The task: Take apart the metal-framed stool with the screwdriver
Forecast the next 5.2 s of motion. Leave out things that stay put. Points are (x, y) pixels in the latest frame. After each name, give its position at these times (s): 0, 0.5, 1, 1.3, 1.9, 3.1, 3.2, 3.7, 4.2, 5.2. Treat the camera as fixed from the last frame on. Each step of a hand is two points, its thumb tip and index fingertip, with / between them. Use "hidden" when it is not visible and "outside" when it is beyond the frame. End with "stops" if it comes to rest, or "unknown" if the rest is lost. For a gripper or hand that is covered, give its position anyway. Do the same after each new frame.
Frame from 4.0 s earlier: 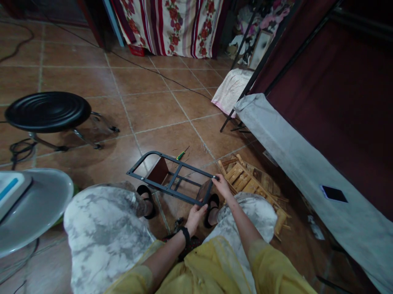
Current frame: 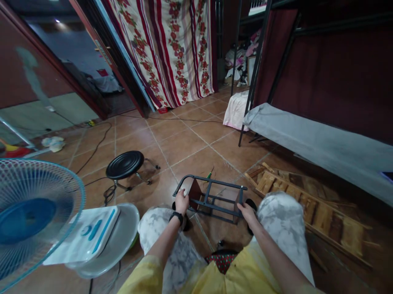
left hand: (187, 195)/(186, 188) (192, 184)/(192, 180) (195, 178)/(195, 180) (195, 179)/(196, 180) (195, 179)/(196, 180) (196, 176)/(194, 174) (196, 176)/(194, 174) (195, 175)/(194, 174) (195, 174)/(194, 173) (214, 205)/(214, 196)

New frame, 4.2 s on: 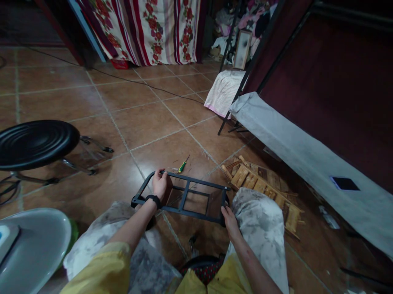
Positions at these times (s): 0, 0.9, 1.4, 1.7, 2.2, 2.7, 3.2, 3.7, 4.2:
left hand: (167, 172)/(166, 170) (192, 215)/(192, 202) (191, 216)/(187, 213) stops

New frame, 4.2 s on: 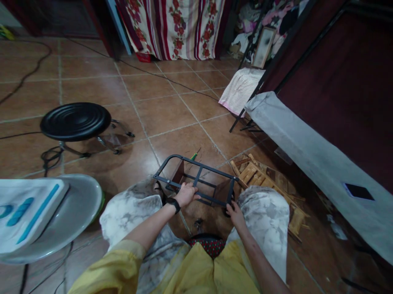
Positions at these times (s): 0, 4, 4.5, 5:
right hand: (227, 204)/(226, 201) (213, 147)/(211, 145) (208, 151)/(207, 152) (214, 153)/(213, 154)

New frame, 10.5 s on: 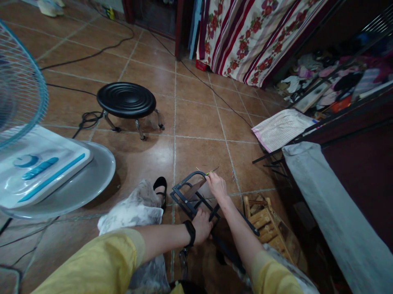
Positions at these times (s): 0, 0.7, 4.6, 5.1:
right hand: (207, 177)/(209, 179) (207, 178)/(208, 179) (244, 221)/(246, 214) (243, 221)/(240, 218)

